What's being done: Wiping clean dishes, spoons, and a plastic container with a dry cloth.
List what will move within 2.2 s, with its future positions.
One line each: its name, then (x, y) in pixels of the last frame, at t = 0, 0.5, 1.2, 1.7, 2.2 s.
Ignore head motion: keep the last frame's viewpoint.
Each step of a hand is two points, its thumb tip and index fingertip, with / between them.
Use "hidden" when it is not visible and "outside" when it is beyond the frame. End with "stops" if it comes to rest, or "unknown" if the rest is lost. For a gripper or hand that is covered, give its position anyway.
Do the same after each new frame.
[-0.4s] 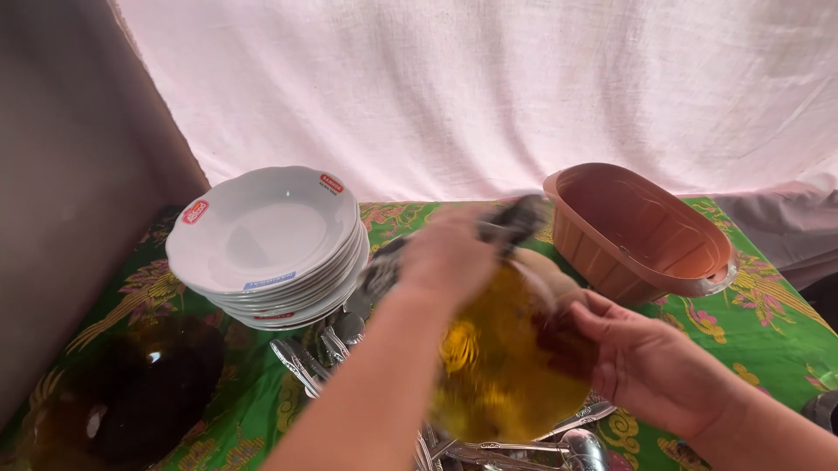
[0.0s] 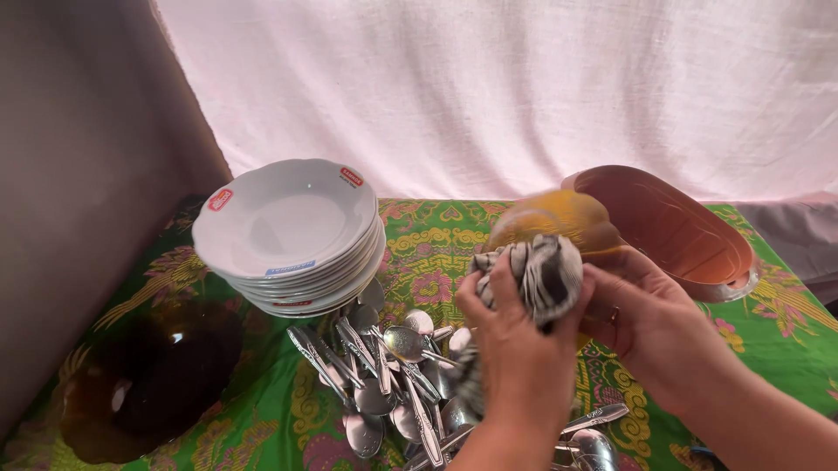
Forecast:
amber glass plate: (557, 249) (535, 298) (538, 287) (529, 360) (530, 359)
black and white checked cloth: (534, 281) (471, 361) (534, 323) (502, 276) (495, 268)
left hand: (573, 291)/(501, 246) (470, 305)/(460, 286) (547, 369)/(571, 310) (489, 292)/(516, 235) (487, 289)/(508, 229)
right hand: (598, 270)/(576, 248) (591, 291)/(596, 241) (613, 289)/(576, 294) (580, 332)/(541, 300) (583, 337)/(527, 292)

